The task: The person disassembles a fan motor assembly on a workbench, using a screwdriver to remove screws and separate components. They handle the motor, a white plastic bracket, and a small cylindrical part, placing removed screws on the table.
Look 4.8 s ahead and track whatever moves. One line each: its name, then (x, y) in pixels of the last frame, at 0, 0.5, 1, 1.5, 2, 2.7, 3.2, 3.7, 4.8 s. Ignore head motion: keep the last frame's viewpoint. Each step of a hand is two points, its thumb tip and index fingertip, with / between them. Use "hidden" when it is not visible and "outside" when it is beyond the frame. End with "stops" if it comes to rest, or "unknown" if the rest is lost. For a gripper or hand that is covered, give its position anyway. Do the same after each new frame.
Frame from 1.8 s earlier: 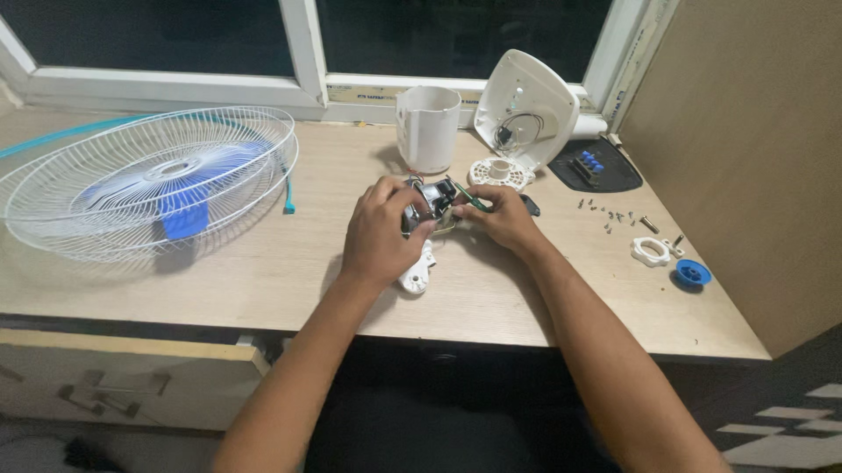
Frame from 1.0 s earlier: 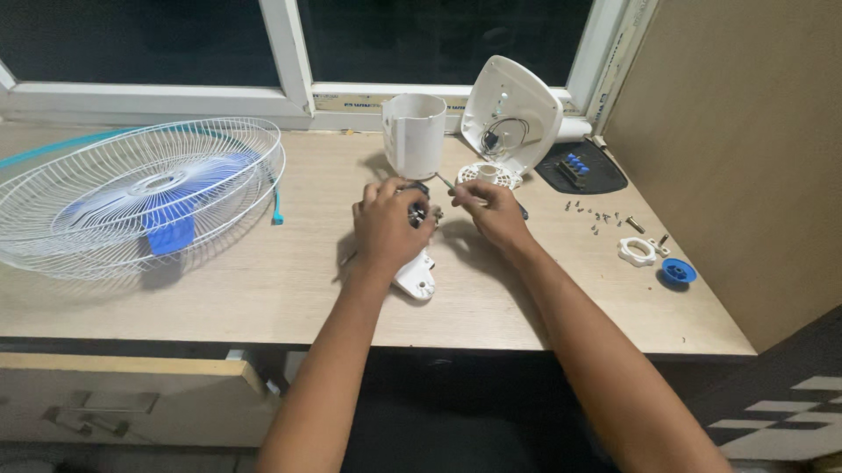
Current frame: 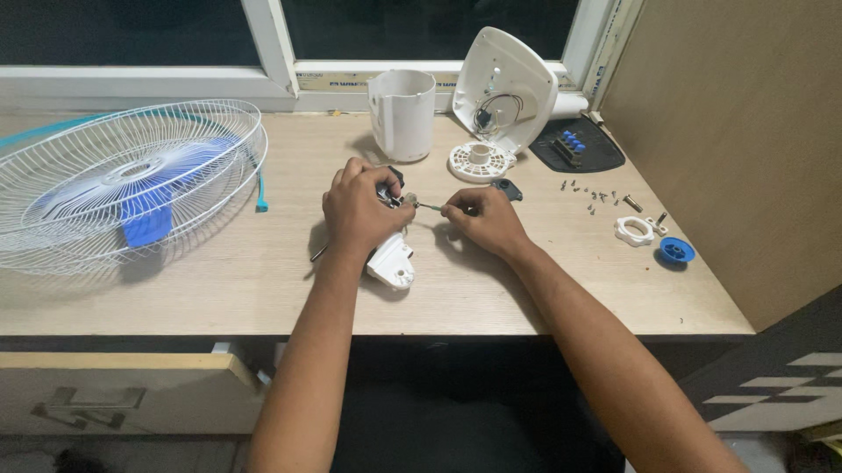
metal fan motor with white plastic bracket: (388, 204) (385, 201) (385, 201) (387, 201) (390, 205) (392, 205) (394, 232) (391, 227) (384, 223)
left hand: (408, 207)/(394, 197) (404, 206)/(390, 195) (406, 205)/(391, 197) (407, 205)/(393, 200) (406, 207)/(397, 202) (412, 204)/(399, 197) (416, 210)/(399, 197) (414, 211)/(403, 199) (407, 188)/(394, 179)
right hand: (448, 211)/(446, 210) (443, 209)/(444, 208) (442, 211)/(440, 207) (440, 207)/(439, 196) (446, 207)/(437, 196) (440, 206)/(441, 204) (451, 192)/(453, 199) (449, 194)/(451, 201) (440, 211)/(439, 205)

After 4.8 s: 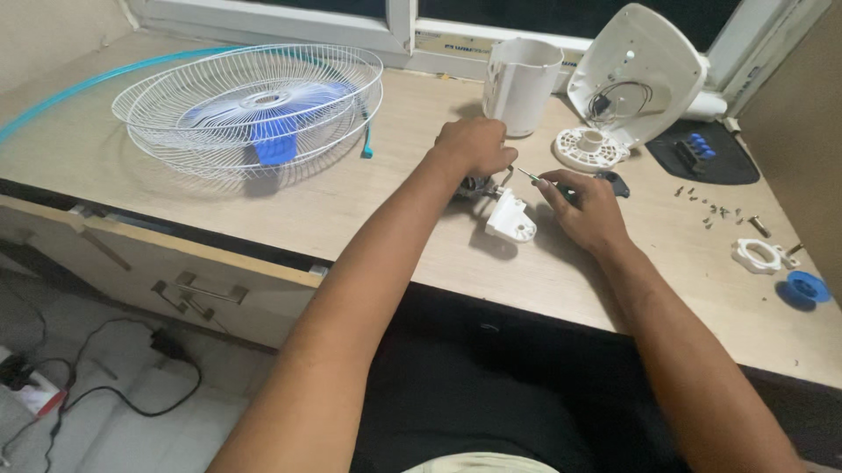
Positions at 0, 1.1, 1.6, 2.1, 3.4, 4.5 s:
left hand: (510, 157)/(496, 146) (509, 165)/(501, 155) (510, 165)/(499, 155) (512, 163)/(494, 161) (509, 161)/(500, 168) (510, 159)/(506, 166)

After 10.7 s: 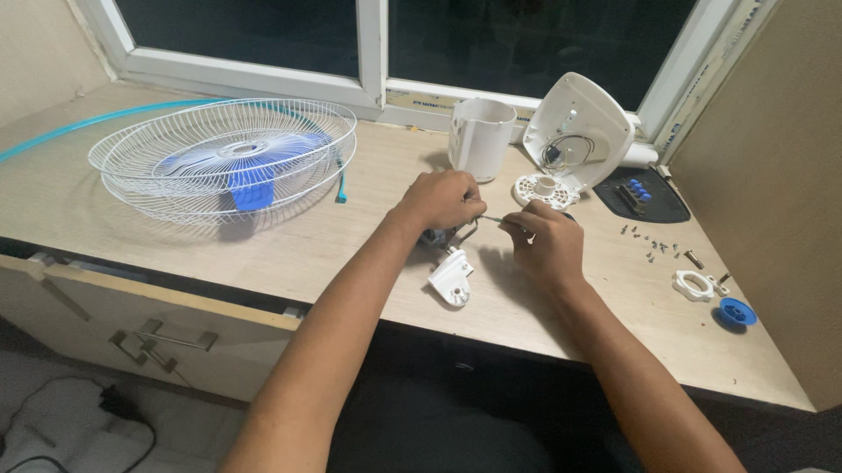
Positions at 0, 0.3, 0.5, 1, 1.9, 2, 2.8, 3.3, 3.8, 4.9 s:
right hand: (501, 227)/(503, 220) (503, 232)/(507, 222) (499, 227)/(505, 223) (503, 225)/(500, 217) (503, 225)/(500, 215) (504, 228)/(497, 216) (489, 243)/(491, 222) (499, 230)/(494, 218) stops

